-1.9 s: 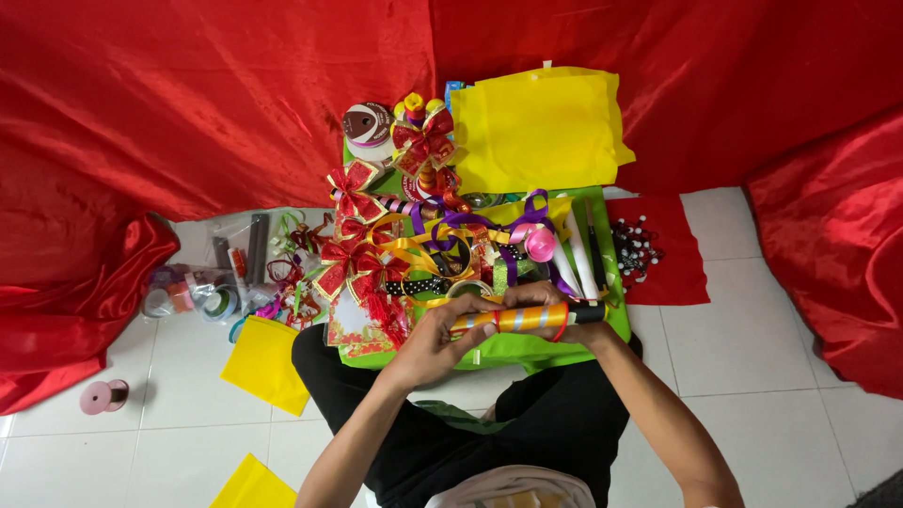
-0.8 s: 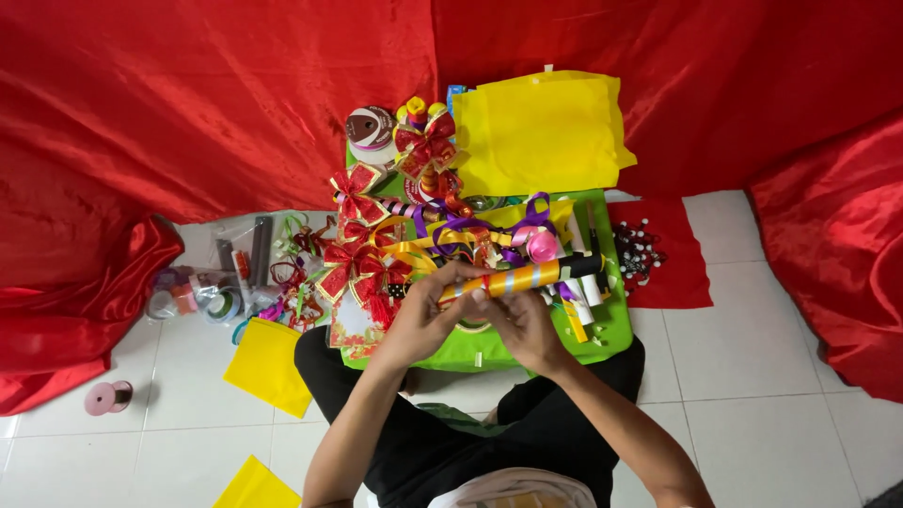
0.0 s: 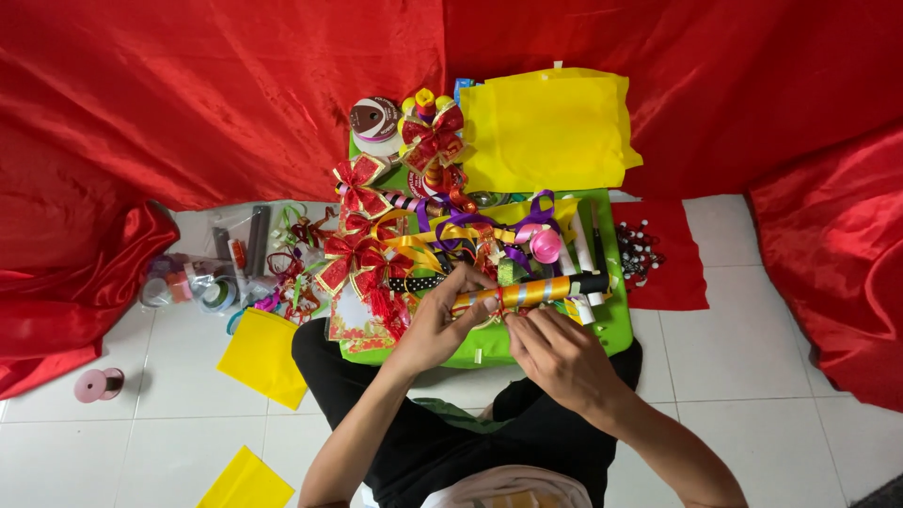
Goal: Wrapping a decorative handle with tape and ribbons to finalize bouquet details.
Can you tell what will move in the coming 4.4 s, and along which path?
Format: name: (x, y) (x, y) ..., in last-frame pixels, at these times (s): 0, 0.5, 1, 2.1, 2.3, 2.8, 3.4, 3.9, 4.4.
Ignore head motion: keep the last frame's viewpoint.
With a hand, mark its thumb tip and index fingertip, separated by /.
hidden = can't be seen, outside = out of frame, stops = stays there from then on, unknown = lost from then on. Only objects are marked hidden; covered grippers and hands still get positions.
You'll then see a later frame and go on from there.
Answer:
gold and silver striped handle with black tip: (528, 294) (517, 306) (524, 330) (522, 302) (512, 287) (514, 269) (523, 276) (513, 312) (532, 326)
thin red cord: (501, 301) (505, 310) (510, 327) (481, 307) (465, 292) (472, 277) (493, 286) (505, 314) (509, 323)
left hand: (495, 305)/(497, 289) (501, 316)/(505, 308) (501, 334)/(505, 321) (479, 317)/(487, 301) (461, 306)/(471, 289) (470, 289)/(478, 272) (485, 290)/(492, 272) (498, 318)/(497, 307) (504, 333)/(502, 312)
right hand: (513, 320)/(510, 319) (526, 315)/(521, 317) (519, 312)/(518, 317) (505, 309)/(497, 303) (516, 303)/(516, 303) (542, 292)/(546, 290) (505, 307)/(496, 309) (517, 299)/(514, 299) (517, 306)/(508, 303)

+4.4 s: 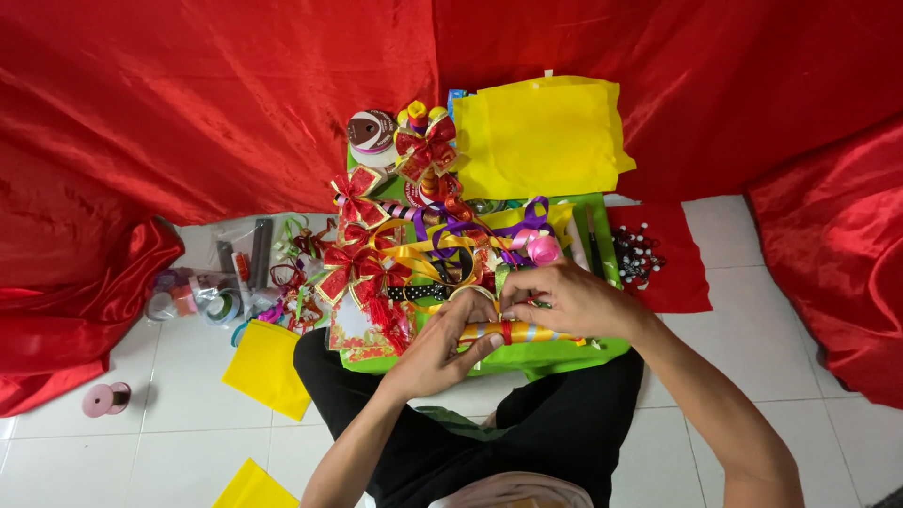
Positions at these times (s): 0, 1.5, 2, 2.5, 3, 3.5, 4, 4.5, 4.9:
gold and silver striped handle with black tip: (528, 333) (509, 317) (502, 317) (513, 306) (517, 288) (504, 317) (543, 339) (536, 351) (528, 336)
thin red cord: (505, 330) (469, 325) (466, 322) (480, 313) (486, 299) (500, 318) (511, 336) (502, 339) (494, 332)
left hand: (500, 340)/(498, 319) (465, 338)/(468, 318) (464, 332)/(466, 316) (474, 321)/(479, 306) (479, 304)/(480, 294) (496, 326)/(491, 312) (503, 348)/(501, 331) (490, 357)/(491, 341) (481, 347)/(482, 332)
right hand: (513, 313)/(503, 310) (576, 328)/(571, 291) (568, 319)/(568, 301) (521, 338)/(538, 262) (496, 335)/(485, 330) (518, 315)/(516, 310) (514, 313)/(510, 312) (518, 285)/(507, 272) (523, 300)/(520, 259)

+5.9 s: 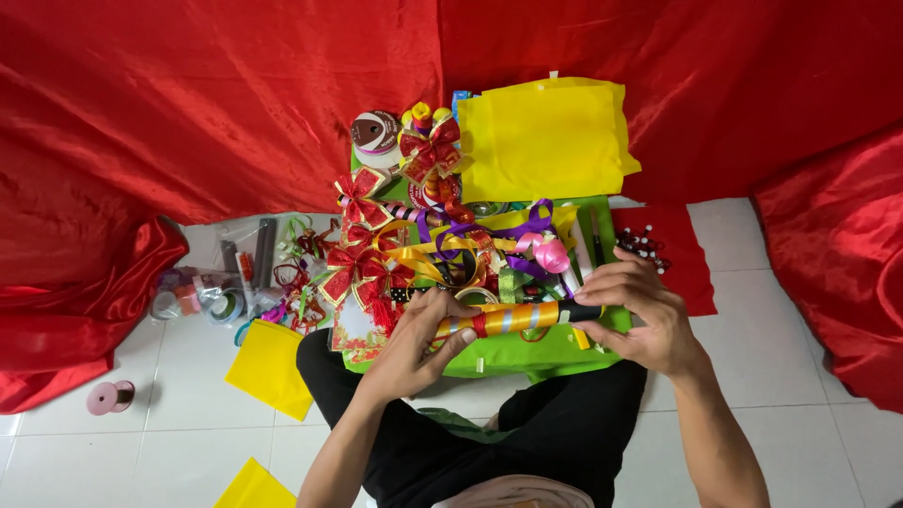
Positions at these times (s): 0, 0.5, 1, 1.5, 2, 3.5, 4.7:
gold and silver striped handle with black tip: (512, 319) (504, 293) (525, 288) (520, 286) (511, 304) (524, 299) (516, 283)
thin red cord: (480, 326) (471, 303) (498, 297) (490, 295) (495, 306) (495, 300) (485, 291)
left hand: (473, 336)/(474, 320) (467, 311)/(470, 295) (488, 301)/(488, 292) (484, 298)/(481, 293) (489, 312)/(489, 296) (479, 310)/(477, 299) (475, 291)/(475, 284)
right hand: (579, 323)/(582, 303) (526, 315)/(547, 274) (493, 316)/(490, 324) (507, 322)/(497, 309) (501, 288)/(502, 289) (492, 268)/(484, 262) (480, 307)/(479, 323)

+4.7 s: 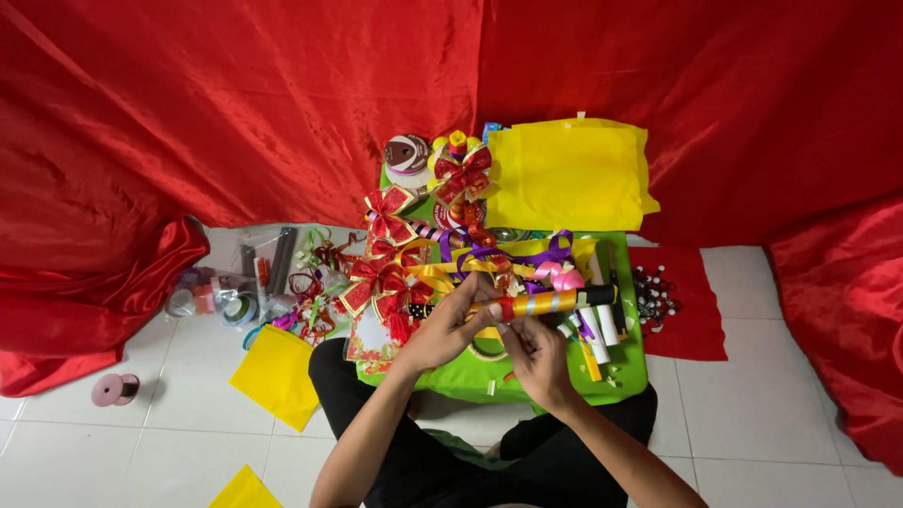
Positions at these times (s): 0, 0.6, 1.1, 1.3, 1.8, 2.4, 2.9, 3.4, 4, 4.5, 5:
gold and silver striped handle with black tip: (539, 303) (538, 304) (518, 319) (538, 325) (552, 334) (555, 323) (543, 301) (542, 291) (536, 300) (539, 317) (558, 330)
thin red cord: (506, 309) (509, 308) (515, 319) (518, 323) (519, 334) (518, 321) (508, 303) (508, 297) (515, 301) (522, 315) (522, 326)
left hand: (498, 307)/(498, 302) (500, 305)/(496, 304) (509, 321)/(505, 314) (511, 327)/(507, 319) (512, 338)/(510, 316) (505, 327)/(503, 317) (494, 303)/(495, 299) (499, 297)/(498, 293) (510, 306)/(507, 301) (511, 314)/(510, 307) (512, 328)/(516, 307)
right hand: (501, 325)/(499, 341) (520, 341)/(515, 330) (527, 311)/(528, 309) (527, 298)/(527, 300) (521, 306)/(518, 310) (511, 316)/(505, 310) (549, 278)/(543, 262) (505, 317)/(501, 321) (523, 319)/(523, 313) (520, 289)/(516, 287) (528, 295)/(527, 297)

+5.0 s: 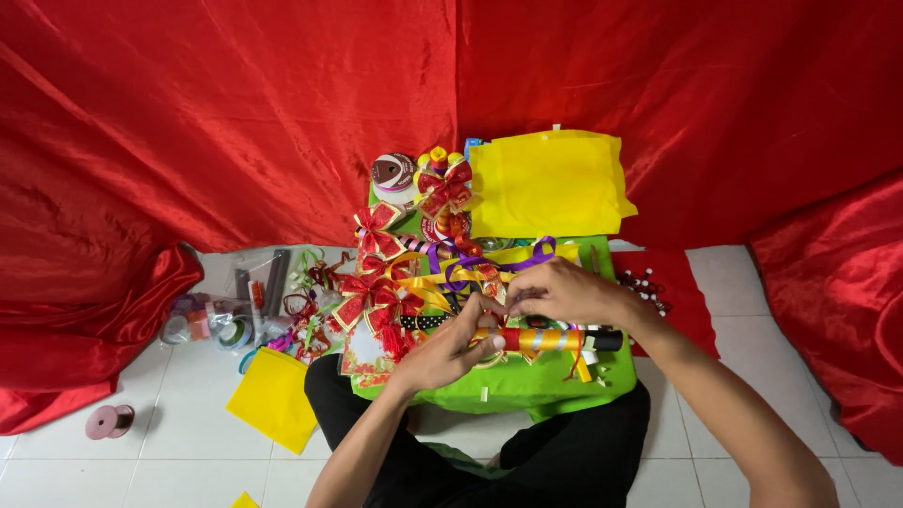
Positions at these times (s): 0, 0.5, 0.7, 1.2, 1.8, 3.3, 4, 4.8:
gold and silver striped handle with black tip: (543, 340) (544, 342) (535, 324) (532, 307) (519, 317) (530, 311) (533, 325) (550, 357)
thin red cord: (509, 339) (504, 339) (496, 326) (498, 314) (500, 320) (494, 318) (502, 331) (514, 354)
left hand: (499, 340)/(502, 320) (493, 342)/(493, 333) (484, 327)/(486, 321) (484, 313)/(484, 312) (492, 324)/(490, 318) (478, 313)/(482, 311) (491, 329)/(491, 325) (497, 348)/(503, 323)
right hand: (514, 307)/(513, 310) (497, 309)/(491, 310) (496, 306)/(485, 298) (495, 334)/(490, 346) (514, 328)/(508, 323) (487, 345)/(490, 360) (514, 351)/(509, 347) (512, 327)/(509, 331)

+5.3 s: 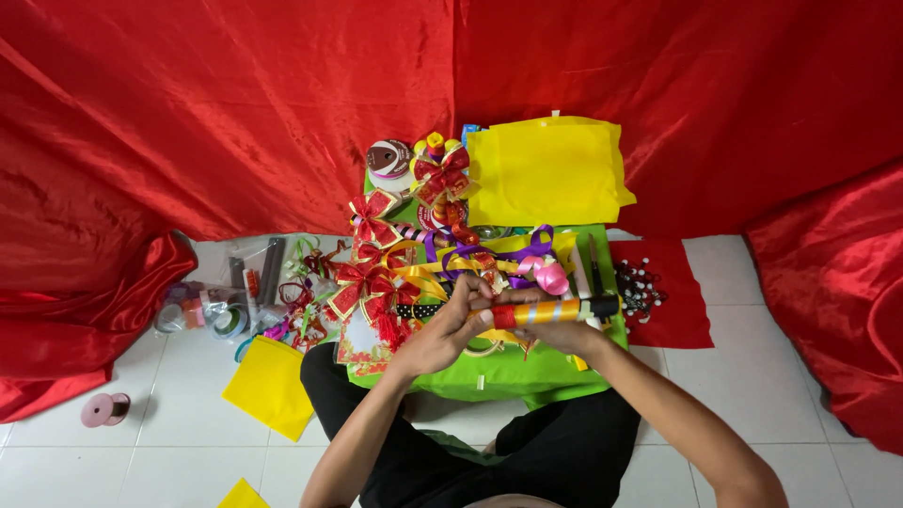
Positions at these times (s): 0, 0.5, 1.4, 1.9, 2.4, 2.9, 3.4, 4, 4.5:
gold and silver striped handle with black tip: (543, 312) (531, 290) (530, 315) (536, 325) (524, 321) (518, 321) (505, 324) stops
thin red cord: (502, 316) (495, 299) (502, 303) (502, 308) (497, 303) (492, 299) (487, 302) (492, 300) (487, 305)
left hand: (486, 311)/(490, 298) (481, 291)/(484, 285) (498, 312)/(496, 297) (493, 308)/(495, 293) (474, 298)/(464, 281) (484, 314)/(485, 293) (490, 334)/(484, 315) (451, 299)/(438, 299) (475, 307)/(480, 318)
right hand: (500, 328)/(496, 321) (493, 329)/(489, 330) (512, 310)/(512, 309) (507, 312)/(508, 310) (502, 301)/(503, 296) (499, 294)/(499, 290) (488, 297)/(493, 295) (493, 292)/(497, 293) (490, 300)/(496, 298)

